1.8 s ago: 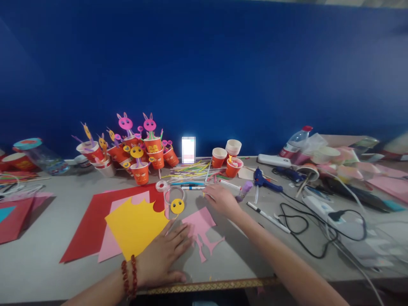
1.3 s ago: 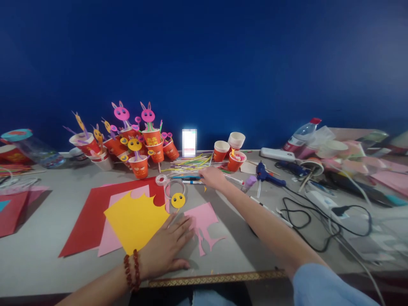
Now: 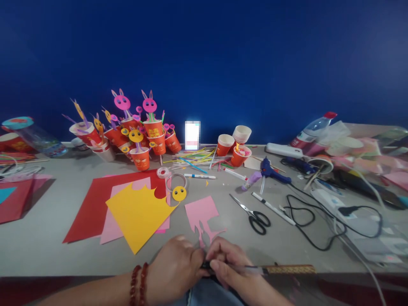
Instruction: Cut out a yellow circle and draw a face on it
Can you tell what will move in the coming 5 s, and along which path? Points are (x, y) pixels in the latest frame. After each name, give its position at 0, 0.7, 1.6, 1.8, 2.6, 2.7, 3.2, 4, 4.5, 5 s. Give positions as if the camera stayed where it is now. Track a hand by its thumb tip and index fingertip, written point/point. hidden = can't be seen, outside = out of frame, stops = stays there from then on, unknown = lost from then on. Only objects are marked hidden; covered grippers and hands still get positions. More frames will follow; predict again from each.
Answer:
black pen: (235, 269) (226, 220) (226, 221) (225, 222) (225, 221) (225, 221) (226, 223) (227, 224) (229, 222) (225, 218)
black pen cap: (205, 265) (195, 234) (196, 240) stops
left hand: (210, 274)/(199, 265) (197, 237)/(203, 223) (195, 240)/(203, 227) stops
right hand: (211, 257)/(212, 264) (215, 221)/(214, 224) (214, 220)/(214, 225) (214, 221)/(214, 225) (214, 221)/(213, 225) (213, 221)/(213, 225) (214, 223)/(214, 228) (216, 227)/(218, 232) (218, 223)/(221, 230) (215, 219)/(215, 224)

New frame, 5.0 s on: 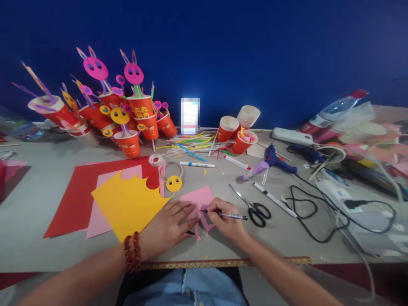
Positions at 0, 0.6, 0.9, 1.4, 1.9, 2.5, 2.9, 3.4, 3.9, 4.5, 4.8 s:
black pen: (224, 214) (224, 214) (225, 215) (227, 216) (229, 217) (228, 219) (227, 220) (226, 219) (229, 209) (227, 205) (224, 204)
black pen cap: (191, 232) (191, 232) (191, 232) (191, 232) (191, 233) (191, 233) (191, 232) (191, 232) (191, 232) (188, 221) (184, 213)
left hand: (191, 233)/(199, 219) (191, 233)/(199, 219) (191, 233)/(199, 220) (191, 234)/(200, 220) (191, 234)/(200, 220) (191, 234)/(200, 219) (191, 233)/(199, 219) (191, 233)/(200, 219) (191, 232)/(198, 220) (189, 221)/(195, 215) (184, 212)/(187, 214)
right hand: (212, 212)/(213, 219) (211, 213)/(211, 218) (212, 213)/(213, 219) (213, 214)/(215, 221) (214, 216)/(216, 224) (215, 220)/(219, 226) (214, 220)/(219, 227) (214, 220)/(219, 228) (215, 203)/(213, 204) (217, 199)/(212, 191) (217, 200)/(212, 190)

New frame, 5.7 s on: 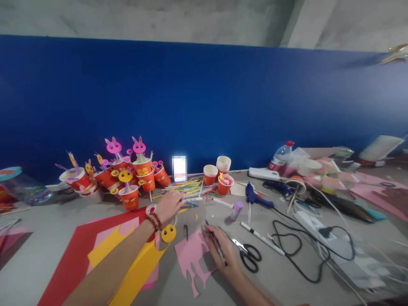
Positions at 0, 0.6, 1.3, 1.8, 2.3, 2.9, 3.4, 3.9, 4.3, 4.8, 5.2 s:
black pen: (216, 243) (216, 238) (213, 238) (215, 238) (217, 236) (219, 239) (216, 239) (204, 244) stops
pink paper scrap with cutouts: (193, 253) (193, 253) (193, 253) (195, 252) (194, 254) (195, 248) (189, 243) (184, 239) (193, 257) stops
white marker with blue band: (191, 200) (190, 210) (186, 209) stops
left hand: (183, 200)/(182, 201) (183, 205)/(183, 207) (164, 229)/(167, 228) (182, 257)/(187, 245) (177, 249)/(185, 244) (182, 246)/(186, 246) (187, 247)/(186, 259) (183, 243)/(183, 258) (182, 261)/(183, 266) (182, 262)/(183, 262) (184, 258)/(181, 262)
right hand: (211, 239)/(205, 229) (210, 237)/(205, 227) (210, 236)/(205, 227) (218, 237)/(207, 227) (222, 235)/(209, 223) (208, 239)/(207, 234) (220, 238)/(208, 230) (245, 254)/(243, 245) (246, 254)/(241, 247) (213, 247)/(202, 242) (193, 212)/(189, 210)

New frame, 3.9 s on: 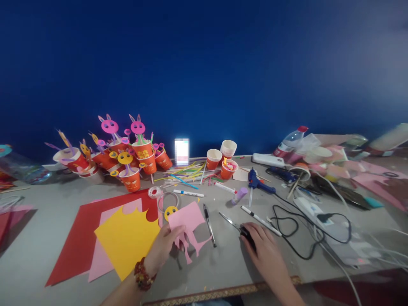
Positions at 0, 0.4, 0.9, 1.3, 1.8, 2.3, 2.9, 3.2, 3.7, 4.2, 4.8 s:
pink paper scrap with cutouts: (187, 222) (196, 237) (195, 238) (196, 235) (196, 235) (197, 236) (195, 232) (190, 231) stops
small yellow paper piece: (198, 200) (198, 200) (198, 200) hidden hidden hidden (197, 208) (203, 225) (193, 247) stops
left hand: (186, 225)/(186, 238) (185, 240)/(186, 244) (185, 240)/(185, 240) (186, 237)/(184, 240) (187, 238)/(184, 239) (186, 238)/(183, 241) (186, 234)/(181, 243) (184, 230)/(181, 240) (189, 231)/(192, 233) (195, 242)/(197, 234) (195, 239)/(195, 235)
right hand: (245, 236)/(243, 227) (246, 236)/(242, 229) (215, 228)/(205, 224) (195, 196)/(192, 194) (192, 194)/(189, 192) (189, 193)/(187, 194) (204, 206)/(197, 209) (209, 221)/(204, 226) (197, 239)/(191, 244) (198, 236)/(191, 241) (198, 238)/(192, 240)

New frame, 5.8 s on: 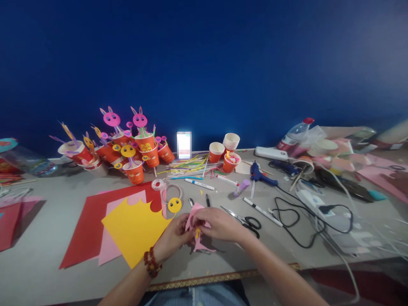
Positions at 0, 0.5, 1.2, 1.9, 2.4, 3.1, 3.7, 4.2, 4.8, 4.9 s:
small yellow paper piece: (197, 233) (197, 229) (196, 229) (197, 228) (197, 230) (199, 222) (212, 212) (208, 214) (214, 212) (216, 208)
left hand: (199, 230)/(198, 223) (198, 229)/(198, 217) (194, 227)/(195, 216) (196, 227)/(195, 210) (196, 223)/(196, 223) (191, 219)/(191, 222) (191, 218)/(191, 221) (189, 216)/(188, 221) (187, 214)/(186, 216) (188, 214)/(186, 213)
right hand: (200, 227)/(194, 228) (206, 212)/(199, 214) (222, 212)/(224, 201) (199, 224)/(198, 223) (200, 223)/(199, 223) (197, 225)/(198, 223) (212, 215)/(215, 219) (207, 215)/(211, 221) (214, 213)/(215, 219) (215, 210)/(217, 215)

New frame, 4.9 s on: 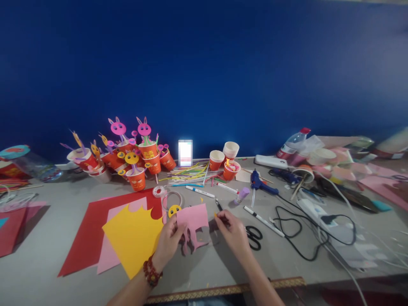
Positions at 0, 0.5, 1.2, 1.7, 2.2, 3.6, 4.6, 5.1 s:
black pen: (221, 209) (221, 209) (221, 209) (221, 209) (221, 209) (221, 209) (213, 218) (220, 230)
pink paper scrap with cutouts: (193, 220) (198, 238) (201, 224) (202, 213) (201, 220) (189, 222) (195, 234) (195, 233)
small yellow paper piece: (215, 216) (214, 217) (213, 218) (211, 222) (216, 221) (206, 226) (208, 242) (209, 246)
left hand: (188, 222)/(187, 221) (194, 229)/(194, 232) (197, 227)/(196, 224) (196, 225)/(197, 228) (192, 225)/(194, 227) (194, 231)/(194, 229) (204, 271)/(210, 248) (204, 271)/(210, 248)
right hand: (215, 218)/(216, 224) (204, 226)/(202, 229) (214, 219)/(215, 222) (213, 223)/(213, 226) (217, 222)/(218, 226) (207, 229)/(210, 229) (216, 222)/(213, 215) (223, 229)/(217, 223)

